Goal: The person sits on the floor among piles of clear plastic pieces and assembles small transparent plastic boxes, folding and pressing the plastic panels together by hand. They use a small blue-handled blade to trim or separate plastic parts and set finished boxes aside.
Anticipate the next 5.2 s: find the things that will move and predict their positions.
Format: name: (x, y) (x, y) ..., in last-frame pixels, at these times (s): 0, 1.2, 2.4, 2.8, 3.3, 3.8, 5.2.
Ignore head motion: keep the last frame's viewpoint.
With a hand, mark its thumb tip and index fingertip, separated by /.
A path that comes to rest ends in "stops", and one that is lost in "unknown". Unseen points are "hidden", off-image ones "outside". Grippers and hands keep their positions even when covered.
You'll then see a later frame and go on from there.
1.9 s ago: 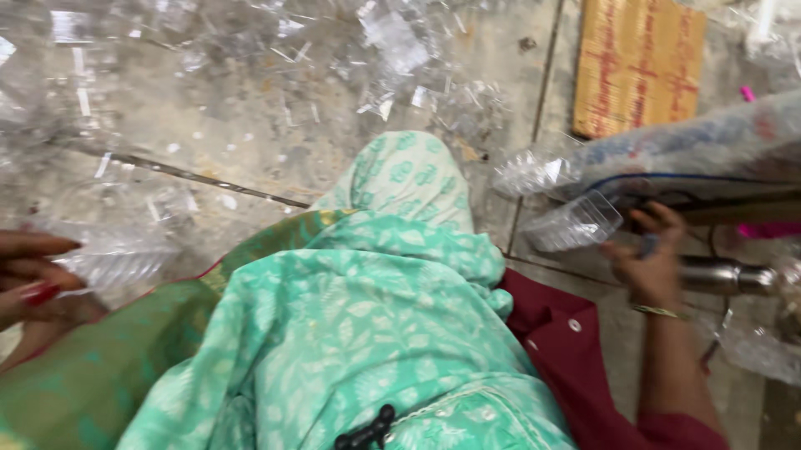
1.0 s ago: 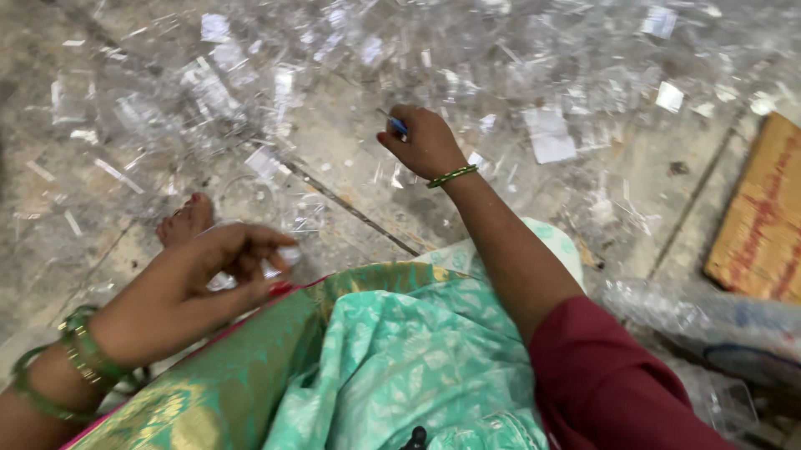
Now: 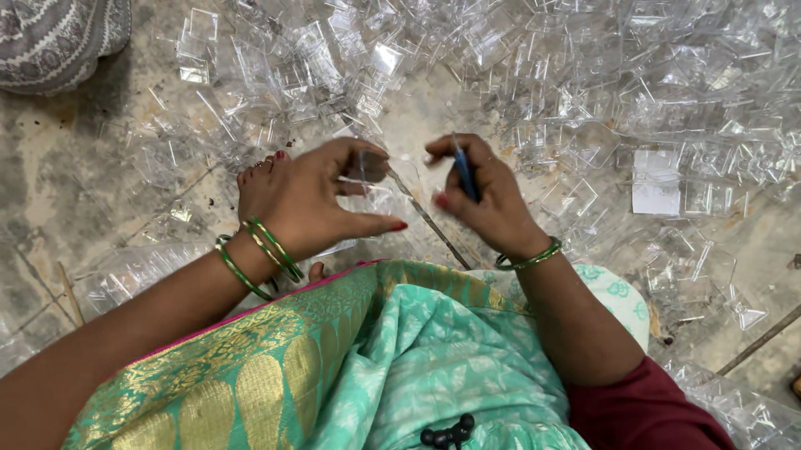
blue-handled cutter: (464, 172) outside (492, 181) (561, 163) (523, 180) (470, 134) (430, 178)
small clear plastic box: (403, 188) outside hidden hidden hidden hidden hidden
small clear plastic box: hidden hidden (404, 164) (396, 152) (356, 125) (340, 119) (374, 178)
left hand: (401, 227)/(384, 156) (346, 246)/(374, 185) (411, 207)/(379, 127) (396, 200)/(401, 112) (323, 85)/(368, 106) (298, 61)/(354, 110) (378, 216)/(374, 146)
right hand: (429, 203)/(428, 152) outside (452, 183)/(432, 171) (515, 196)/(554, 137) (495, 211)/(546, 147) (417, 120)/(459, 85) (398, 211)/(436, 188)

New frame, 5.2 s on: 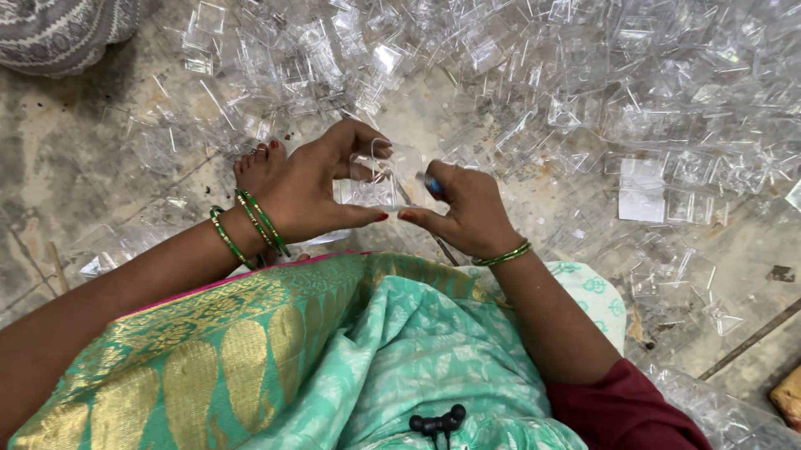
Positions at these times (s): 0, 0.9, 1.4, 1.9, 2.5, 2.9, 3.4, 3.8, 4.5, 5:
blue-handled cutter: (433, 185) (451, 188) (459, 192) (466, 179) (453, 197) (435, 205) (441, 205) (444, 203) (454, 175) (420, 189)
small clear plastic box: (379, 183) (398, 175) (414, 188) (426, 176) (416, 185) (403, 186) (395, 198) (395, 200) (419, 172) (376, 190)
left hand: (381, 219)/(380, 152) (402, 222)/(385, 139) (416, 215)/(423, 162) (403, 202)/(399, 119) (396, 147)/(388, 133) (390, 134)/(388, 137) (368, 170)/(370, 168) (374, 138)/(373, 127) (354, 114)/(346, 111) (330, 138)/(318, 127)
right hand: (401, 216)/(438, 196) (430, 192)/(429, 190) (447, 168)/(445, 173) (416, 210)/(436, 147) (393, 206)/(430, 156) (393, 211)/(412, 168) (403, 220)/(395, 184) (398, 212)/(407, 178) (412, 202)/(442, 140) (368, 203)/(383, 147)

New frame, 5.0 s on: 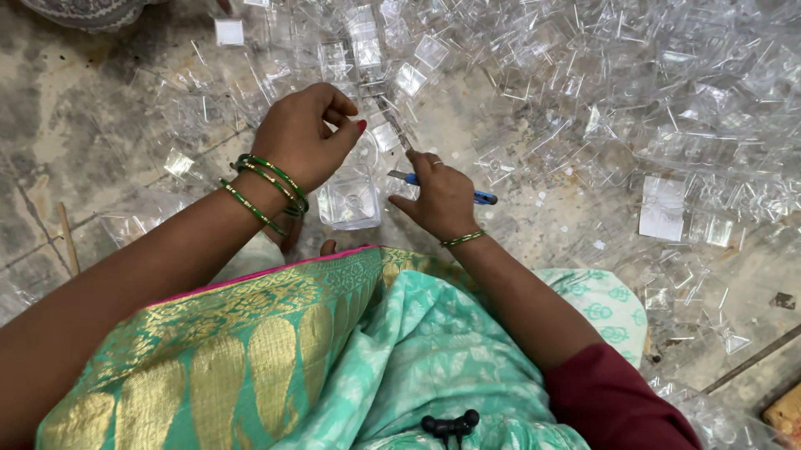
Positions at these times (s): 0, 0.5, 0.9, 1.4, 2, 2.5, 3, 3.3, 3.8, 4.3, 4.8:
blue-handled cutter: (438, 188) (517, 180) (512, 179) (509, 170) (487, 162) (451, 171) (446, 176) (509, 154) (455, 179) (463, 160) (455, 167)
small clear plastic box: hidden (480, 148) (497, 153) (440, 157) (410, 168) (422, 181) (426, 172) (420, 161) (419, 178) (404, 153) (419, 137)
left hand: (358, 128)/(346, 116) (372, 130)/(364, 119) (452, 197)/(446, 97) (441, 200)/(439, 116) (413, 209)/(399, 125) (417, 219)/(427, 135) (427, 227)/(422, 142) (439, 214)/(405, 141) (427, 220)/(404, 145) (415, 190)/(379, 113) (415, 167)/(397, 85)
right hand: (384, 197)/(405, 143) (464, 166)/(497, 123) (519, 122)/(489, 130) (504, 144)/(487, 124) (467, 152)/(468, 128) (406, 222)/(456, 187) (417, 195)/(451, 184) (472, 148)/(476, 153) (431, 176)/(424, 139) (451, 168)/(444, 158) (421, 178)/(449, 186)

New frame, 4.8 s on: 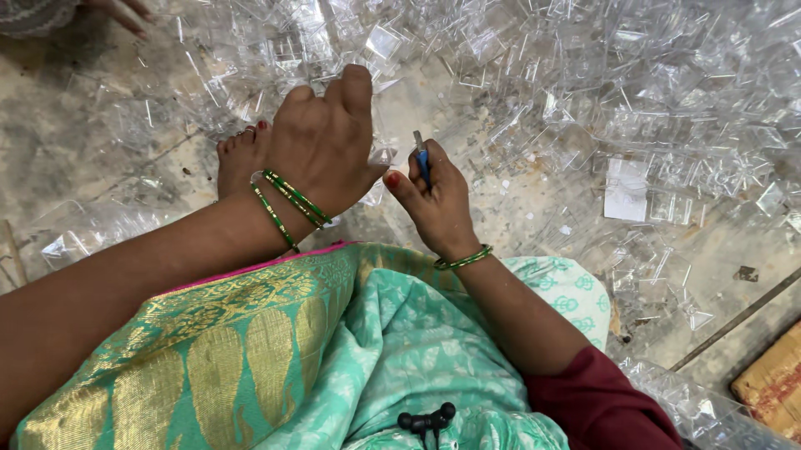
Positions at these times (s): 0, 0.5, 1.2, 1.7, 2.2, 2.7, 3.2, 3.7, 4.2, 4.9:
blue-handled cutter: (422, 160) (414, 166) (433, 179) (459, 164) (435, 165) (438, 155) (434, 142) (495, 136) (487, 157) (487, 156)
small clear plastic box: (382, 131) (400, 132) (378, 162) (363, 206) (369, 187) (400, 156) (384, 173) stops
small clear plastic box: hidden hidden hidden hidden hidden hidden hidden (477, 163) (404, 154) (395, 150)
left hand: (382, 163)/(354, 79) (378, 141)/(375, 87) (380, 206)/(338, 131) (356, 242)/(358, 196) (356, 242)/(337, 167) (372, 176)/(345, 46) (352, 150)/(309, 51) (372, 173)/(350, 89) (410, 194)/(387, 124) (391, 196)/(392, 115)
right hand: (387, 173)/(418, 180) (406, 166)/(391, 182) (393, 178)/(394, 167) (415, 182)/(418, 172) (397, 175)/(400, 173) (390, 188)/(405, 125) (391, 170)/(415, 110) (469, 141)/(483, 138) (439, 166)/(430, 154) (433, 176)/(439, 141)

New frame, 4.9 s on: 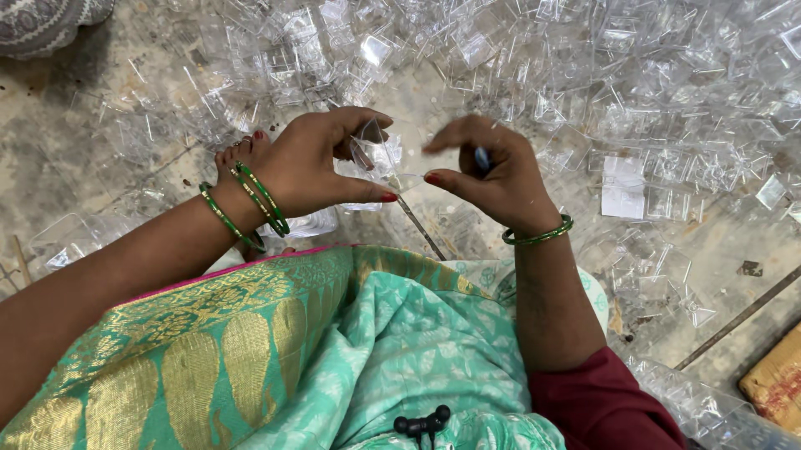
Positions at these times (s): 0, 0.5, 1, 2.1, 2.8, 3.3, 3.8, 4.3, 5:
blue-handled cutter: (481, 159) (540, 206) outside (702, 272) (512, 164) (467, 136) (496, 152) (513, 133) (469, 161)
small clear plastic box: (390, 156) (491, 196) outside hidden hidden hidden hidden hidden hidden
small clear plastic box: hidden hidden hidden hidden hidden (444, 163) (399, 152) (405, 143) (392, 180)
left hand: (387, 202)/(386, 122) (376, 231)/(378, 100) (333, 234)/(371, 154) (341, 266)/(361, 206) (349, 271)/(373, 210) (386, 247)/(398, 186) (415, 198)/(397, 90) (394, 192)/(408, 112) (407, 234)/(407, 128)
right hand: (428, 180)/(433, 146) (482, 235)/(511, 161) (762, 427)/outside (645, 269)/(728, 265) (465, 166)/(478, 118) (438, 146)/(444, 141) (445, 170)/(439, 157) (445, 170)/(459, 99) (415, 161)/(417, 151)

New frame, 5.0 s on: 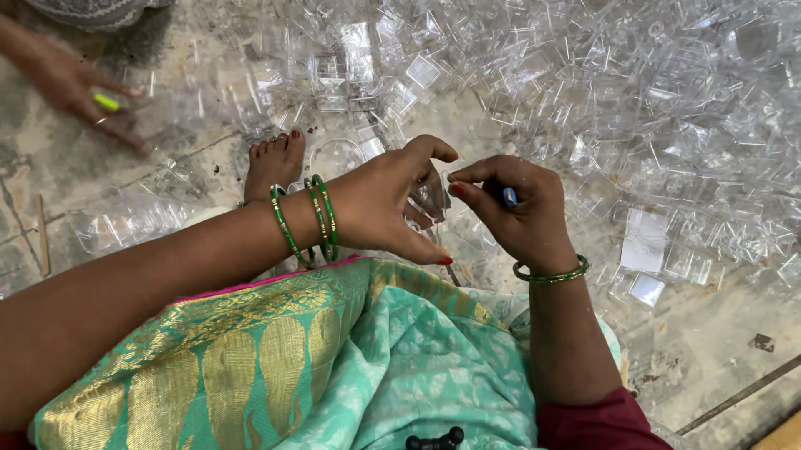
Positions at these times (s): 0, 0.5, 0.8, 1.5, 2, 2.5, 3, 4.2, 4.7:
blue-handled cutter: (509, 196) (500, 164) (483, 197) (502, 211) (504, 159) (486, 164) (480, 167) (478, 186) (477, 185)
small clear plastic box: (432, 204) (433, 190) (422, 169) (430, 227) (400, 148) (442, 146) (440, 158) (436, 172) (419, 168)
left hand: (442, 259)/(455, 156) (432, 245)/(440, 157) (423, 211)/(427, 125) (417, 271)/(442, 200) (407, 190)/(398, 103) (420, 189)/(432, 91) (428, 200)/(434, 119) (427, 215)/(430, 121) (416, 222)/(415, 114)
right hand: (456, 188)/(460, 179) (476, 162)/(481, 156) (452, 190)/(445, 174) (455, 206)/(446, 196) (496, 173)/(480, 154) (422, 217)/(479, 180) (425, 215)/(479, 165) (445, 209)/(480, 198) (437, 227)/(482, 196)

